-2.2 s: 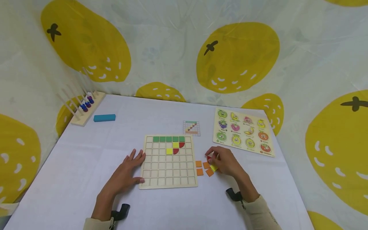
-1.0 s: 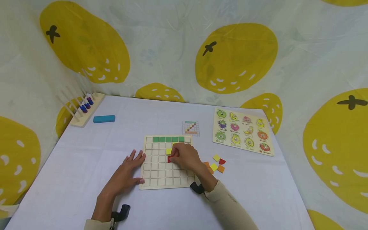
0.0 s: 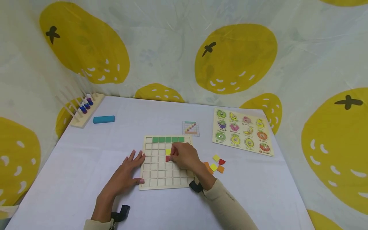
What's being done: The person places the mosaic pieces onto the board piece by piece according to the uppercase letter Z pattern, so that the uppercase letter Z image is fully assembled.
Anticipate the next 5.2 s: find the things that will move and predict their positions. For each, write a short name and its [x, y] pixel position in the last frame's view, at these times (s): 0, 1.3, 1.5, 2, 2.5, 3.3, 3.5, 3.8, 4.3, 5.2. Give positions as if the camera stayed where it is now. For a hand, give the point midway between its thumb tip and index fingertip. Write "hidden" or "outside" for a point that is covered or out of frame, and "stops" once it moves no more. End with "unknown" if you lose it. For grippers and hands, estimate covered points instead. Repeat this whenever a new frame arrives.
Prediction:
yellow quarter-circle tile: [216, 158] [216, 156] [213, 156] [206, 155] [190, 156] [166, 156] [164, 157] stops
right hand: [175, 158] [219, 158] [217, 157] [209, 154] [194, 155] [172, 156] [168, 157] [166, 158] [167, 160] [187, 159]

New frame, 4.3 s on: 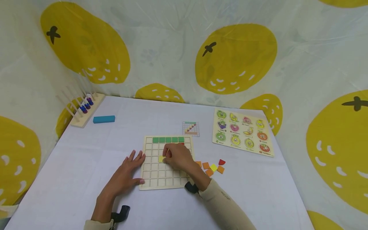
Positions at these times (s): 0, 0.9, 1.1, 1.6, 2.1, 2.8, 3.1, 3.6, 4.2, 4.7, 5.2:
red quarter-circle tile: [221, 162] [221, 162] [221, 162] hidden hidden [219, 163] [218, 163] [211, 162] [188, 163] [171, 164] [161, 165]
right hand: [167, 160] [187, 159] [196, 160] [214, 164] [220, 167] [225, 165] [221, 164] [214, 163] [190, 164] [172, 164] [163, 165]

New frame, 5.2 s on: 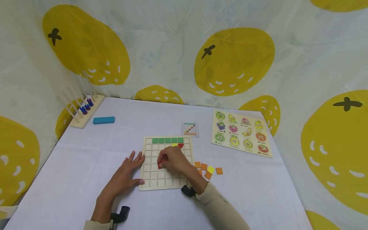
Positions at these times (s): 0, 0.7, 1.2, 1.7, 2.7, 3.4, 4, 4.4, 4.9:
yellow quarter-circle tile: [210, 169] [210, 169] [210, 169] [210, 170] [210, 170] [193, 167] [164, 167] [155, 165] [154, 167]
right hand: [162, 166] [163, 167] [175, 164] [201, 165] [215, 172] [197, 169] [169, 167] [160, 165] [160, 167]

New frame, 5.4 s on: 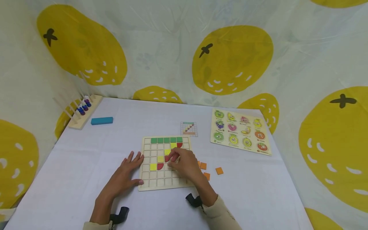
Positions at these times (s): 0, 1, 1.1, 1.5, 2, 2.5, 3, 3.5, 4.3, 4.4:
orange square tile: [198, 164] [197, 165] [197, 165] [198, 166] [186, 170] [163, 174] [154, 174] stops
right hand: [172, 162] [199, 166] [199, 167] [201, 167] [189, 168] [167, 174] [158, 174] [161, 173] [198, 173] [199, 174]

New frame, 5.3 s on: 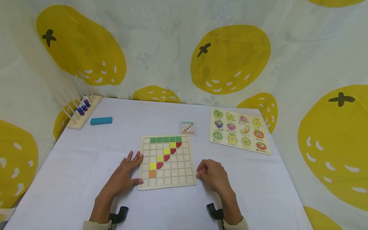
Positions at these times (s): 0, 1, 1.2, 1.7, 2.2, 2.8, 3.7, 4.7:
orange square tile: [199, 173] [170, 173] [169, 171] [162, 172] [160, 173] stops
orange square tile: [204, 167] [204, 167] [204, 167] [204, 167] [204, 167] [203, 167] [203, 167] [169, 170]
right hand: [202, 175] [174, 172] [172, 172] [166, 173] [163, 174] [181, 167] [208, 168] [172, 171]

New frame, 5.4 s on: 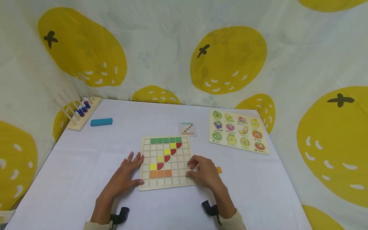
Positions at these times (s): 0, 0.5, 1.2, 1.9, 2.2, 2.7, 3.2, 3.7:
orange square tile: [206, 176] [206, 176] [192, 169] [175, 173] stops
orange square tile: [219, 170] [219, 170] [219, 170] [219, 170] [219, 170] [218, 170] [213, 169] [194, 169]
right hand: [191, 171] [210, 179] [195, 169] [179, 172] [191, 165] [220, 171] [217, 172] [198, 169]

